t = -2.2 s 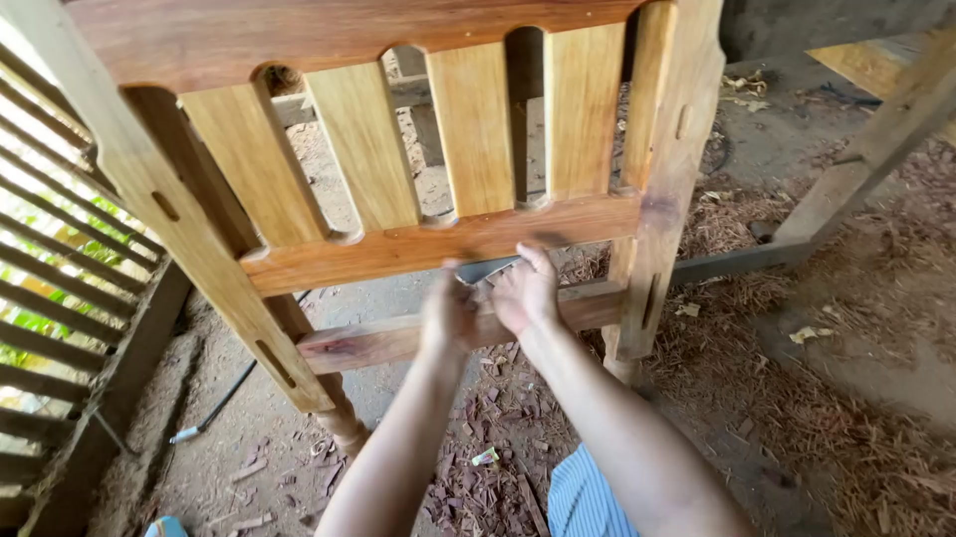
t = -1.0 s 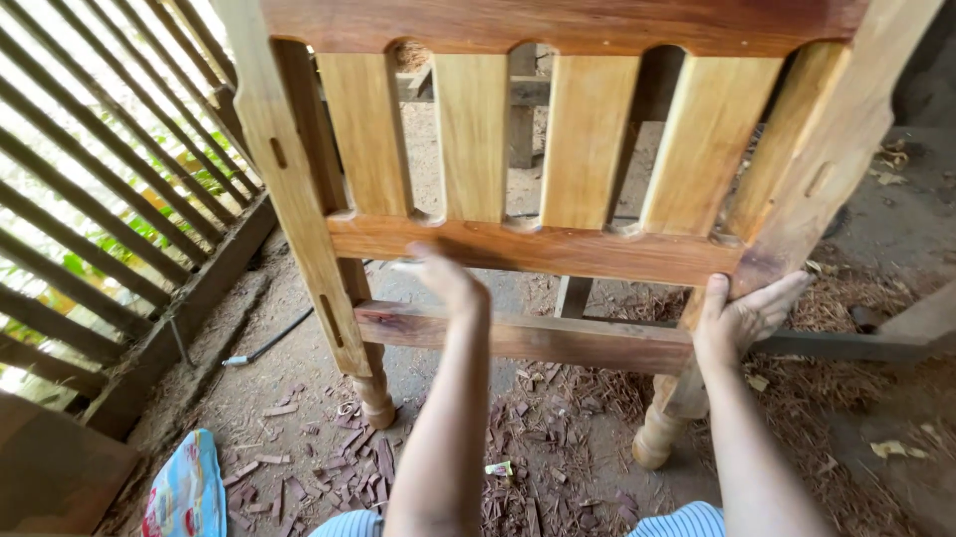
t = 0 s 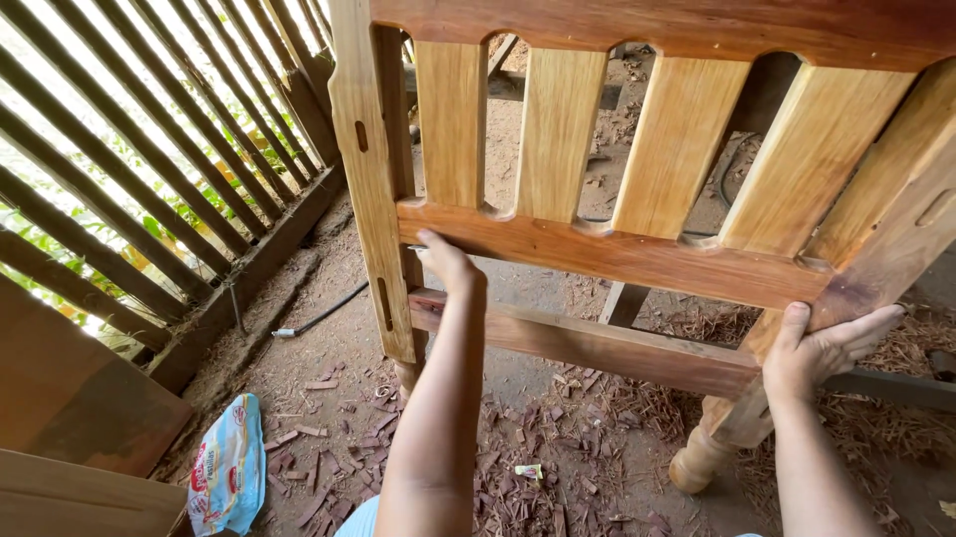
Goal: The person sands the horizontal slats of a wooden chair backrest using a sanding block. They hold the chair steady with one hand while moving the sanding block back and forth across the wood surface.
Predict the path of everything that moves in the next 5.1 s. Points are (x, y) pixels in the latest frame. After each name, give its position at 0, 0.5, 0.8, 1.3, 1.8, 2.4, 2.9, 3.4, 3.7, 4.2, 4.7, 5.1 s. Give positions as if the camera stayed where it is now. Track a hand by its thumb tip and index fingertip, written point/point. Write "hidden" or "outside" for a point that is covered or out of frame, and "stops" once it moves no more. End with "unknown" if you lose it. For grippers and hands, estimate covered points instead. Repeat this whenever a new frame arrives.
small gray sanding block: (435, 246) (431, 253) (429, 257) (463, 255) (498, 254) (443, 238) (459, 238) (439, 231) (522, 237) (479, 235) (482, 235) (485, 224)
left hand: (419, 228)/(422, 236) (393, 231)/(414, 222) (378, 244)/(410, 233) (418, 221)/(440, 230) (520, 233)/(475, 261) (480, 246)/(428, 225) (492, 251)/(457, 206) (479, 254)/(431, 204) (560, 293)/(533, 229) (503, 259)/(461, 216) (494, 253)/(458, 213) (500, 243)/(496, 210)
right hand: (797, 303)/(899, 316) (790, 304)/(887, 314) (791, 305)/(889, 316) (785, 309)/(879, 314) (783, 312)/(877, 314) (790, 320)/(882, 322) (799, 317)/(891, 323) (806, 314)/(895, 325) (802, 316)/(889, 322) stops

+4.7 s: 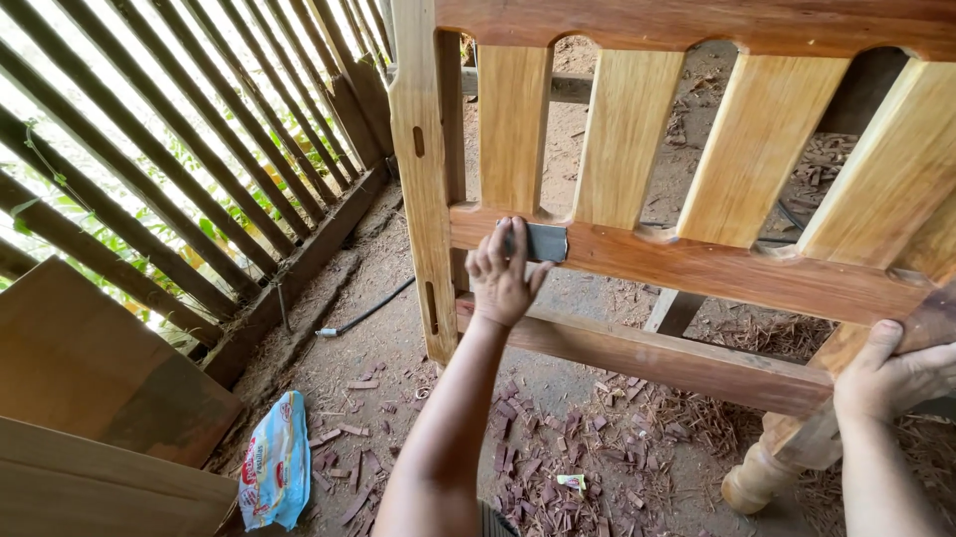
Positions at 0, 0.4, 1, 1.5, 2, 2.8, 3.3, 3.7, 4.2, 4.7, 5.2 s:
small gray sanding block: (535, 242) (537, 231) (499, 226) (483, 234) (464, 240) (539, 251) (508, 253) (533, 264) (552, 234) (574, 226) (582, 239)
left hand: (546, 260)/(510, 219) (552, 250)/(549, 216) (530, 248)/(504, 206) (523, 257)/(479, 219) (511, 263)/(457, 229) (560, 293)/(540, 243) (534, 285)/(514, 245) (550, 284)/(538, 245) (587, 275)/(552, 223) (610, 261)/(576, 213) (624, 276)/(588, 224)

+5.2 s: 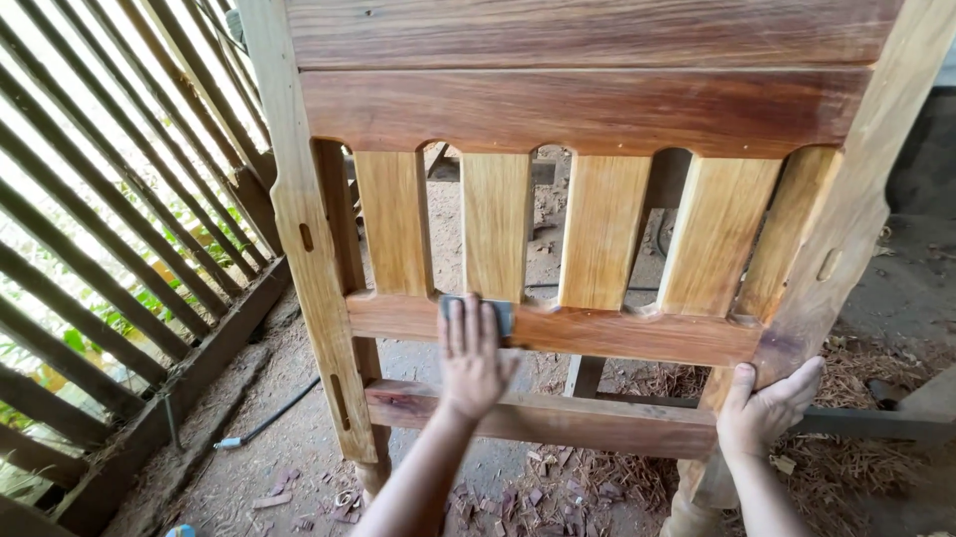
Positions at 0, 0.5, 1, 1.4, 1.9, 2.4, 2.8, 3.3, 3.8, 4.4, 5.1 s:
small gray sanding block: (476, 316) (519, 327) (507, 325) (615, 334) (566, 318) (551, 326) (654, 347) (586, 344) (452, 334) (539, 336) (673, 366)
left hand: (518, 346)/(481, 302) (550, 365)/(527, 316) (501, 358)/(504, 321) (508, 423)/(495, 375) (521, 434)/(490, 398) (523, 433)/(491, 397) (520, 431)/(486, 398) (526, 429)/(493, 392) (519, 425)/(497, 388) (525, 432)/(492, 401) (525, 428)/(492, 395)
right hand: (743, 362)/(825, 361) (740, 363)/(822, 366) (493, 408)/(508, 343) (591, 396)/(603, 329) (538, 381)/(547, 319) (519, 384)/(534, 325) (623, 403)/(626, 350) (576, 391)/(564, 347) (456, 362)/(427, 342) (528, 378)/(514, 343) (631, 415)/(643, 364)

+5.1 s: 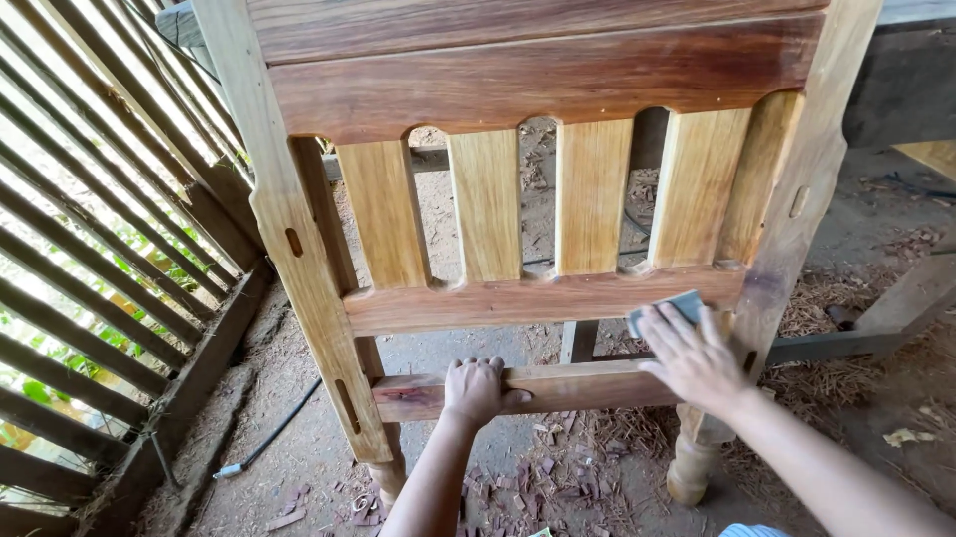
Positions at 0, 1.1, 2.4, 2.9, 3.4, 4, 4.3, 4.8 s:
small gray sanding block: (666, 315) (429, 318) (515, 308) (573, 315) (494, 324) (608, 356) (689, 323) (645, 322)
left hand: (531, 398)/(494, 372) (522, 385)/(490, 359) (498, 390)/(489, 373) (486, 338)/(448, 295) (484, 345)/(480, 318) (500, 336)/(497, 330) (431, 317)/(454, 310) (411, 321)/(427, 307)
right hand: (632, 367)/(638, 318) (417, 382)/(399, 331) (515, 329)/(486, 315) (577, 332)/(557, 313) (502, 318)/(512, 295) (608, 353)/(606, 343) (685, 312)/(698, 302) (645, 324)/(645, 313)

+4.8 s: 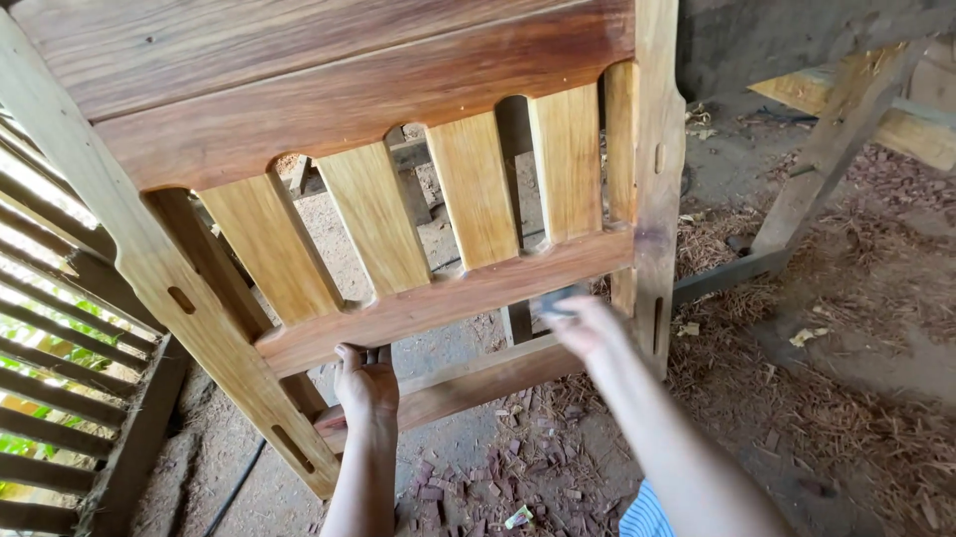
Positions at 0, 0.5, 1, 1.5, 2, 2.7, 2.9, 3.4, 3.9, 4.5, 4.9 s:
small gray sanding block: (557, 301) (570, 303) (541, 302) (511, 323) (576, 301) (510, 317) (524, 320) (488, 322) (508, 313) (352, 349) (384, 316)
left hand: (333, 348)/(349, 330) (331, 346)/(346, 329) (354, 333)/(398, 312) (333, 357)/(346, 341) (350, 351)/(363, 339) (462, 317)/(492, 313) (522, 316)/(521, 307) (471, 311)/(466, 308) (473, 308)/(494, 298) (316, 352)/(328, 348) (410, 312)/(348, 319)
right hand: (555, 303)/(557, 293) (570, 295)/(581, 284) (561, 278)/(557, 280) (515, 311)/(519, 293) (565, 299)/(567, 293) (514, 312)/(521, 291) (546, 287)/(523, 301) (597, 280)/(579, 276) (593, 280)/(576, 274) (606, 281)/(585, 276) (606, 280)/(591, 279)

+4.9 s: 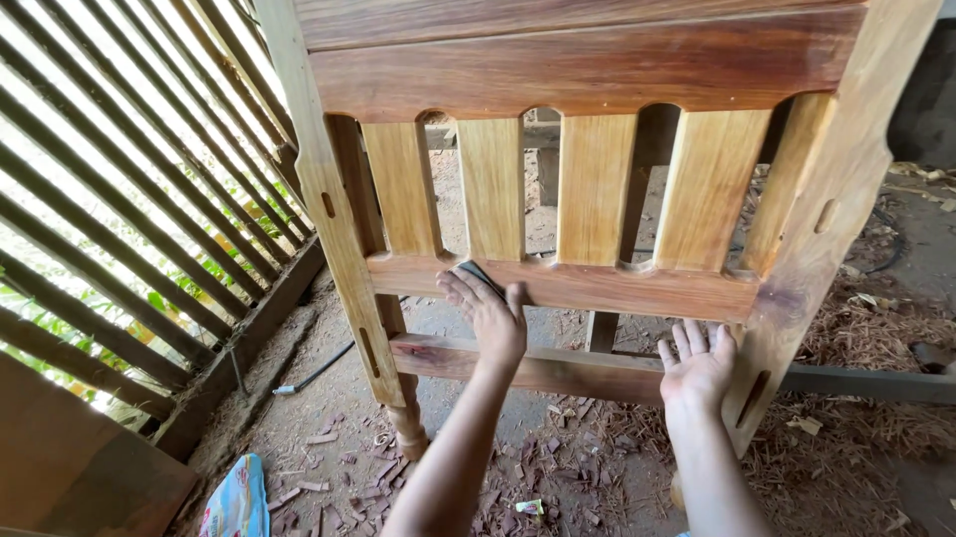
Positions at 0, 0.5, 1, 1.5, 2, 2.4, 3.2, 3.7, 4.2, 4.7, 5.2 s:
small gray sanding block: (478, 277) (499, 281) (466, 277) (487, 283) (469, 284) (444, 283) (378, 281) (471, 284) (464, 282) (495, 284) (520, 293)
left hand: (503, 283)/(447, 269) (527, 306)/(473, 268) (489, 289)/(438, 265) (500, 304)/(474, 266) (489, 306)/(459, 266) (470, 304)/(422, 266) (425, 288)/(367, 272) (491, 308)/(467, 262) (504, 300)/(467, 262) (531, 310)/(493, 261) (536, 316)/(500, 269)
right hand: (727, 328)/(711, 320) (732, 330)/(706, 317) (727, 335)/(702, 326) (713, 334)/(690, 327) (706, 335)/(683, 328) (708, 333)/(686, 327) (721, 339)/(697, 331) (705, 329)/(683, 324) (700, 333)/(682, 324) (692, 332)/(676, 331) (682, 333)/(669, 328)

